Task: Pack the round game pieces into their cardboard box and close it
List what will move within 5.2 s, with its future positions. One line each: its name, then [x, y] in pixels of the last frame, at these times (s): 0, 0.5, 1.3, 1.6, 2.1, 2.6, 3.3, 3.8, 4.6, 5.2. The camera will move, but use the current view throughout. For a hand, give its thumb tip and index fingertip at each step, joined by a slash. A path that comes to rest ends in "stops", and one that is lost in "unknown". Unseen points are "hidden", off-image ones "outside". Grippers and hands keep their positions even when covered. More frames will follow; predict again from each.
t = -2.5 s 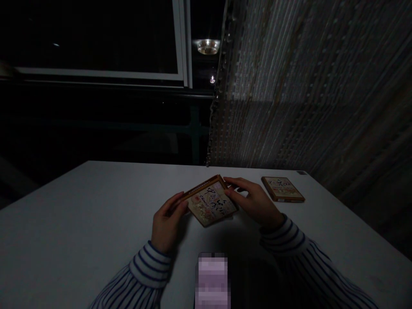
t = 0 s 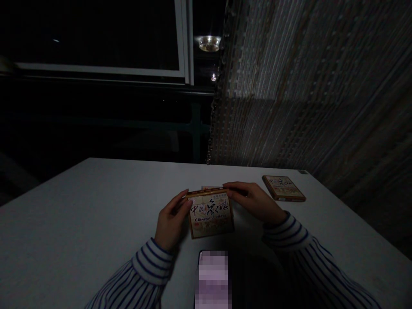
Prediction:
printed cardboard Chinese chess box lid: [210, 213] [205, 210] [209, 191] [211, 190] [218, 181] [226, 172] [221, 170] [221, 171] stops
left hand: [192, 202]/[188, 190] [183, 198]/[181, 190] [193, 201]/[196, 198] [195, 204]/[197, 203] [202, 190]/[204, 195] [211, 173]/[211, 181] [206, 171]/[208, 177] [205, 170]/[206, 177] [208, 174]/[207, 161] [205, 176]/[208, 167]
right hand: [229, 193]/[221, 187] [223, 202]/[219, 189] [227, 193]/[222, 185] [227, 191]/[224, 183] [235, 181]/[232, 176] [246, 173]/[243, 168] [239, 187]/[234, 176] [239, 188]/[234, 177] [242, 183]/[237, 173] [242, 185]/[236, 172]

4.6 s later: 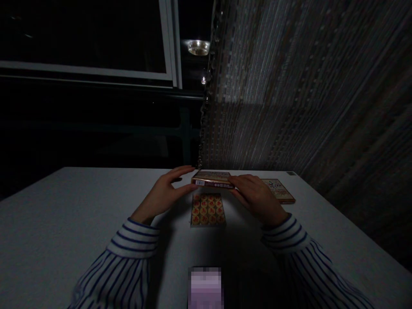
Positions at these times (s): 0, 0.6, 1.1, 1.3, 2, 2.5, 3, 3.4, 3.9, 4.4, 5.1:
left hand: [197, 184]/[196, 169] [193, 186]/[197, 175] [193, 186]/[195, 174] [195, 185]/[197, 175] [198, 175]/[201, 168] [194, 172]/[195, 165] [195, 175]/[196, 169] stops
right hand: [232, 191]/[228, 181] [232, 193]/[227, 179] [236, 189]/[230, 175] [237, 187]/[232, 174] [235, 180]/[232, 169] [225, 172]/[221, 166] [224, 174]/[219, 168] [224, 175]/[219, 170] [223, 176]/[219, 170] [223, 176]/[219, 171] [223, 177]/[218, 174]

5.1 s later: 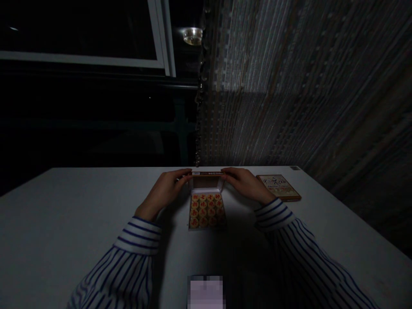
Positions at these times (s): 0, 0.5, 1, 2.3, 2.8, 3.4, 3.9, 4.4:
printed cardboard Chinese chess box lid: [207, 181] [208, 182] [208, 182] [207, 183] [208, 184] [209, 187] [209, 191] [208, 194]
left hand: [192, 177]/[194, 171] [192, 177]/[195, 172] [193, 177]/[196, 172] [191, 180]/[195, 177] [192, 184]/[196, 181] [192, 191]/[196, 186] [192, 195]/[194, 190] [191, 199]/[194, 192]
right hand: [224, 176]/[218, 172] [224, 176]/[220, 172] [225, 176]/[219, 172] [226, 181]/[219, 176] [227, 184]/[220, 179] [229, 189]/[221, 184] [229, 194]/[223, 187] [229, 197]/[223, 190]

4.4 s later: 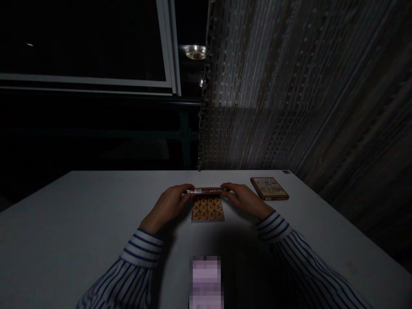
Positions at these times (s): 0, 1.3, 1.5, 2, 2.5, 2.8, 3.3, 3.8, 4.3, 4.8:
printed cardboard Chinese chess box lid: [207, 191] [207, 196] [207, 196] [207, 198] [207, 199] [207, 200] [207, 201] stops
left hand: [194, 194]/[196, 189] [194, 201]/[195, 194] [193, 203]/[195, 196] [193, 206]/[196, 199] [193, 210]/[198, 202] [193, 211]/[197, 204] [193, 214]/[197, 206] [193, 216]/[197, 209] stops
right hand: [224, 193]/[219, 188] [225, 200]/[221, 193] [225, 202]/[220, 194] [225, 206]/[220, 197] [225, 210]/[220, 201] [225, 211]/[220, 202] [226, 214]/[220, 205] [225, 216]/[221, 208] stops

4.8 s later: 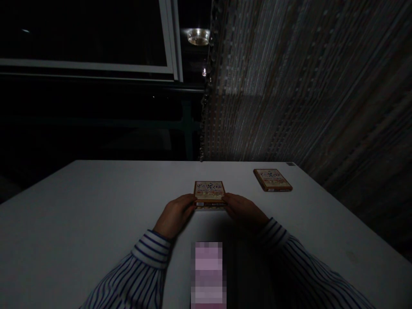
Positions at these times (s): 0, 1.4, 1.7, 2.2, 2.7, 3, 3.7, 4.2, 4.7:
left hand: [195, 206]/[200, 199] [194, 208]/[200, 202] [195, 209]/[201, 203] [197, 209]/[201, 200] [199, 210]/[203, 203] [199, 211]/[202, 203] [199, 210]/[203, 205] [201, 211]/[203, 205] [202, 211]/[205, 203]
right hand: [228, 206]/[222, 199] [227, 208]/[221, 203] [227, 209]/[222, 204] [226, 209]/[222, 205] [227, 210]/[221, 205] [227, 210]/[221, 206] [225, 210]/[221, 206] [214, 209]/[211, 205] [214, 210]/[210, 205]

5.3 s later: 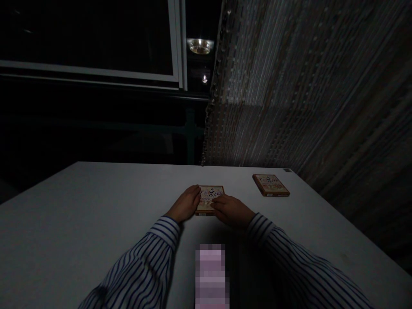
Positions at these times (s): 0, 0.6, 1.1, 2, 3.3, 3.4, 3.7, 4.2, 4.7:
left hand: [201, 196]/[203, 189] [200, 196]/[203, 188] [200, 196]/[202, 188] [212, 205]/[213, 196] [205, 196]/[203, 190] [201, 196]/[200, 194] [197, 196]/[196, 193] [197, 195]/[197, 192] [197, 193]/[196, 192]
right hand: [215, 212]/[211, 208] [204, 194]/[198, 188] [216, 196]/[212, 188] [223, 212]/[216, 205] [219, 197]/[217, 192] [223, 194]/[221, 191] [224, 198]/[222, 194] stops

